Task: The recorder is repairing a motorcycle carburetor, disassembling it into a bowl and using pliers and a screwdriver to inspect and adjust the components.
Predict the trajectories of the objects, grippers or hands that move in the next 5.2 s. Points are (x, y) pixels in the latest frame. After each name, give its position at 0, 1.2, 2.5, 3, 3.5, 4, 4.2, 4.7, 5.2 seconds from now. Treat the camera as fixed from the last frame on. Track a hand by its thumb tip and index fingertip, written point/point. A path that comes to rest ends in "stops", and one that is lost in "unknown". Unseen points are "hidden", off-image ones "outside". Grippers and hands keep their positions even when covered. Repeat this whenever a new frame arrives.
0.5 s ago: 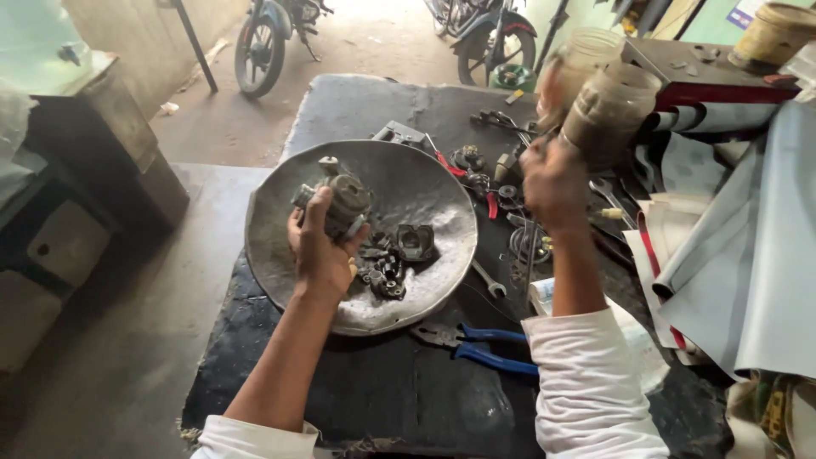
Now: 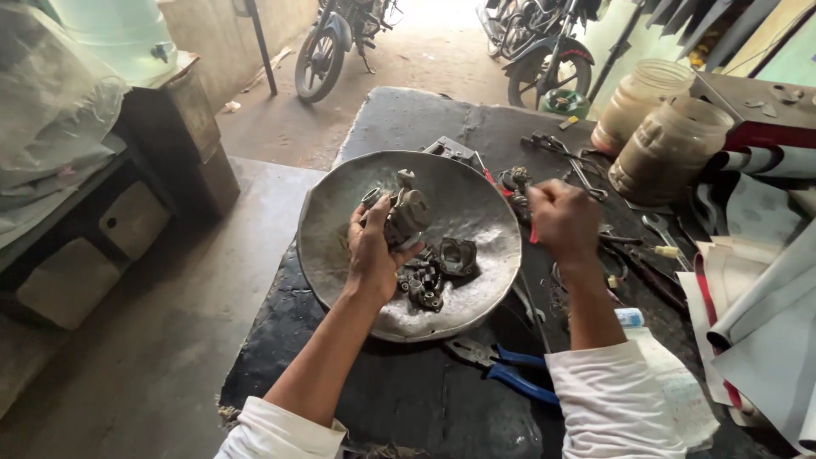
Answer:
grey metal carburetor body: (402, 214) (405, 222) (384, 208) (378, 203) (395, 213) (407, 223) (416, 230) (419, 231) (419, 236)
long screwdriver with orange handle: (527, 291) hidden (511, 305) (561, 202) (720, 173) (697, 311) (687, 298) (671, 284) (674, 251)
left hand: (384, 200)/(371, 200) (413, 215)/(392, 198) (367, 194)/(372, 193) (346, 185)/(376, 186) (376, 193)/(390, 199) (389, 200)/(405, 208) (399, 206)/(411, 211) (403, 209)/(415, 213) (406, 213)/(407, 219)
right hand: (530, 189)/(533, 192) (431, 229)/(430, 223) (499, 241)/(500, 246) (556, 193)/(552, 202) (753, 166)/(715, 180) outside/(806, 339) outside outside/(795, 311) outside/(799, 280)

